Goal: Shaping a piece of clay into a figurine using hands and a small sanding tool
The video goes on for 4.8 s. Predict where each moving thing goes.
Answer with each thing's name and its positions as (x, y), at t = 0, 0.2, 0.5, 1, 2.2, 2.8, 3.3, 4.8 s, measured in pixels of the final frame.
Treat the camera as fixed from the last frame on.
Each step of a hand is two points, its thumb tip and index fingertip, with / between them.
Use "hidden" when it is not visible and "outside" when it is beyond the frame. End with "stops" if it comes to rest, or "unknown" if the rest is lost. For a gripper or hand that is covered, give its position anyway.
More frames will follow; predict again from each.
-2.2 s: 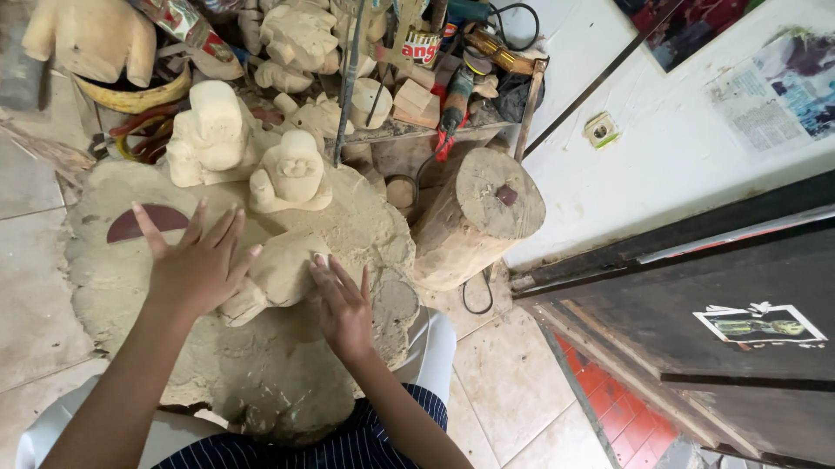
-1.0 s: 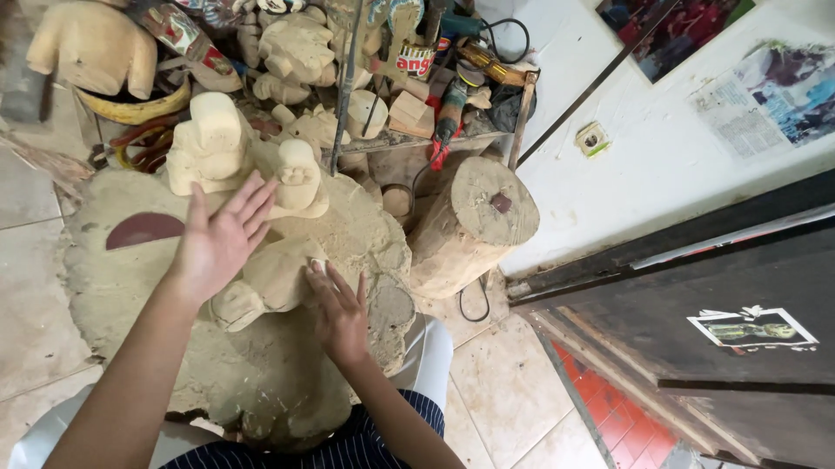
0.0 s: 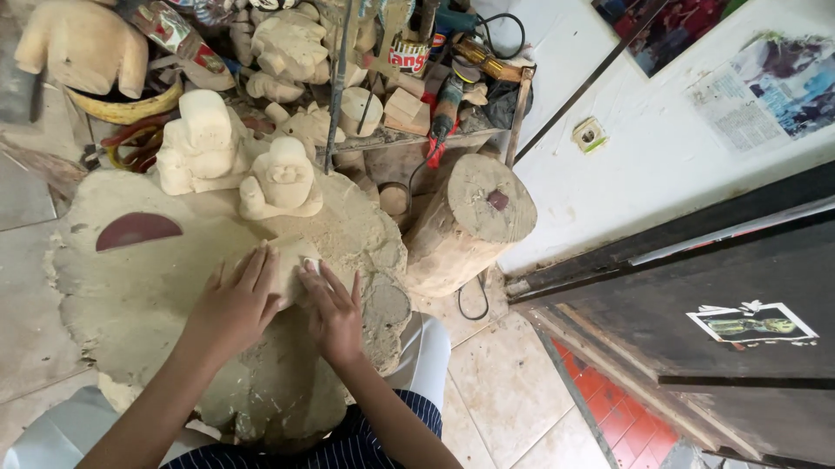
left hand: (284, 297)/(274, 254) (283, 320)/(273, 270) (277, 298)/(273, 256) (274, 304)/(271, 258) (280, 313)/(240, 261) (287, 312)/(253, 263) (288, 312)/(252, 264) (295, 321)/(248, 267)
right hand: (312, 295)/(300, 272) (313, 294)/(300, 271) (314, 294)/(300, 271) (315, 295)/(300, 272) (318, 294)/(309, 264) (290, 274)/(279, 265) (278, 281)/(269, 275) (293, 274)/(286, 270)

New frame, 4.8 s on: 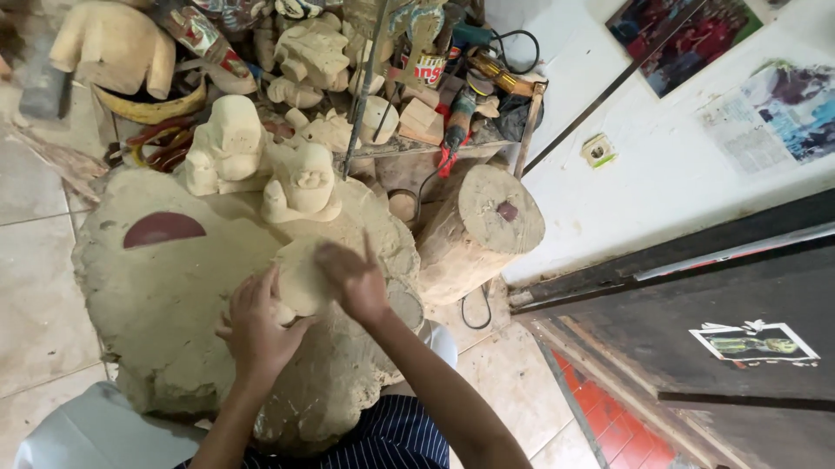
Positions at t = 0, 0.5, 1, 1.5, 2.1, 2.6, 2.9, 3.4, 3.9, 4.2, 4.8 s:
small folded sandpaper piece: (327, 257) (309, 259) hidden hidden (298, 256) (298, 274) (297, 285) (297, 303) (325, 265) (339, 256) (334, 250)
left hand: (314, 322)/(271, 267) (307, 316)/(239, 259) (310, 314)/(236, 260) (309, 312)/(239, 261) (307, 317)/(234, 260) (309, 316)/(241, 261) (312, 317)/(244, 260) (301, 319)/(266, 264) stops
right hand: (313, 275)/(307, 271) (291, 279)/(288, 269) (278, 280)/(275, 275) (277, 286)/(273, 281) (289, 270)/(286, 266) (301, 295)/(281, 280) (307, 299)/(293, 282) (322, 302)/(302, 296) (334, 289)/(316, 281) (351, 280)/(336, 270) (340, 268)/(327, 266)

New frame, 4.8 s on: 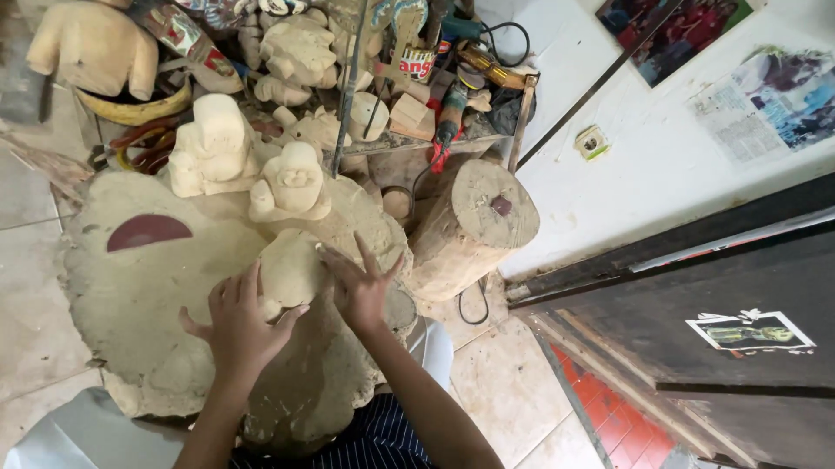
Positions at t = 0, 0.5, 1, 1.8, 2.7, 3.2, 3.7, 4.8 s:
small folded sandpaper piece: (322, 250) (292, 301) (314, 262) (306, 248) (313, 248) (300, 264) (357, 234) (336, 247)
left hand: (302, 317)/(255, 260) (298, 314)/(252, 265) (299, 314)/(255, 265) (300, 314)/(259, 265) (308, 314)/(266, 268) (309, 314)/(268, 263) (313, 309)/(267, 261) (325, 299)/(318, 255)
right hand: (329, 268)/(316, 266) (311, 301)/(294, 295) (321, 284)/(308, 276) (299, 267)/(288, 257) (307, 266)/(299, 262) (318, 252)/(310, 245) (366, 234)/(360, 227) (339, 247)/(326, 236)

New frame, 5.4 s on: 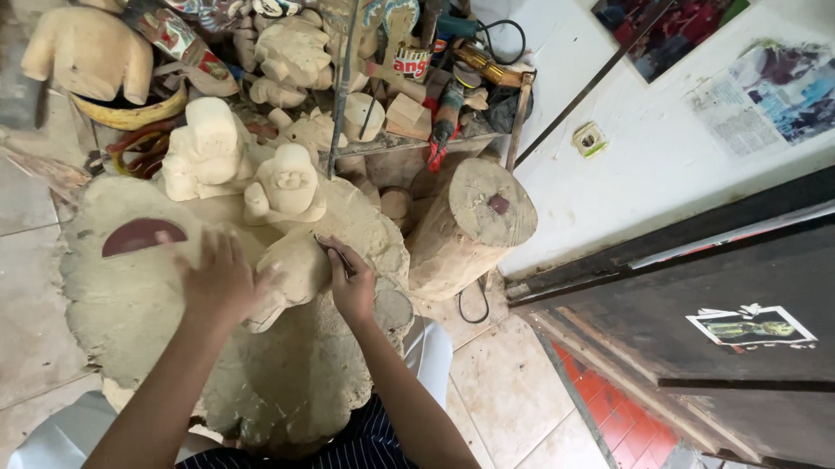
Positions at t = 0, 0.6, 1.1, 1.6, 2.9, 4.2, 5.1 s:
left hand: (279, 269)/(250, 232) (316, 306)/(311, 261) (309, 310)/(303, 261) (310, 310)/(299, 241) (300, 310)/(282, 240) (287, 290)/(272, 246) (309, 300)/(266, 252)
right hand: (333, 249)/(320, 238) (334, 249)/(322, 239) (335, 248)/(323, 240) (334, 261)/(324, 247) (346, 260)/(333, 245) (278, 284)/(289, 236) (287, 258)/(288, 222)

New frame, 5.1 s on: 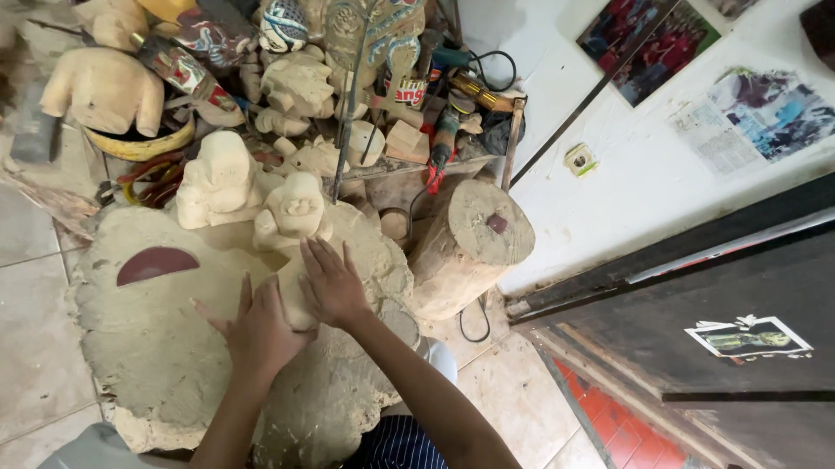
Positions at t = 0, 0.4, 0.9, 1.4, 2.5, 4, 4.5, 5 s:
small folded sandpaper piece: hidden hidden hidden hidden hidden (315, 276) (290, 336) (320, 267)
left hand: (319, 326)/(277, 279) (318, 331)/(272, 285) (322, 335)/(275, 293) (320, 338)/(275, 282) (310, 332)/(274, 282) (312, 338)/(274, 288) (306, 340)/(271, 288) (313, 335)/(272, 285)
right hand: (297, 285)/(298, 249) (295, 284)/(295, 249) (295, 280)/(297, 246) (313, 282)/(318, 247) (315, 304)/(299, 279) (324, 303)/(304, 283) (299, 323)/(284, 315) (326, 290)/(308, 281)

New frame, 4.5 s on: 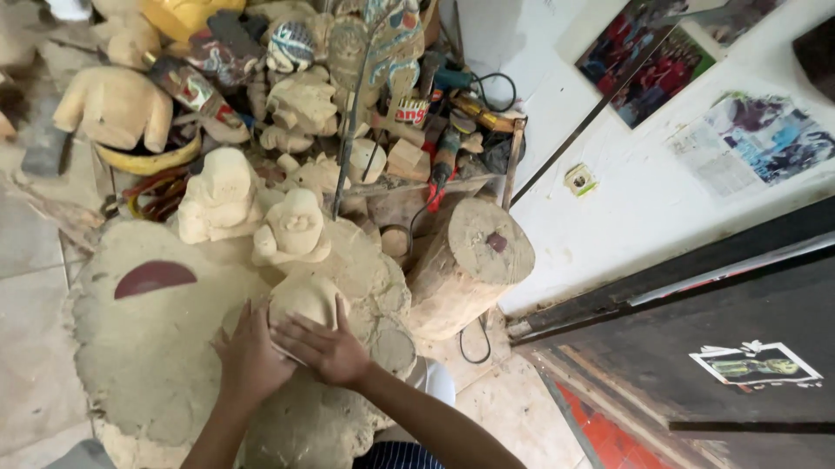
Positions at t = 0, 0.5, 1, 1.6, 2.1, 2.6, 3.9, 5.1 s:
small folded sandpaper piece: (282, 347) (315, 277) (311, 289) (306, 304) (318, 278) hidden (284, 308) (307, 292)
right hand: (292, 333)/(276, 325) (320, 300)/(302, 291) (301, 318)/(282, 308) (306, 312)/(290, 303) (320, 301)/(308, 280) (305, 331)/(282, 320) (299, 323)/(282, 303) (316, 308)/(292, 295)

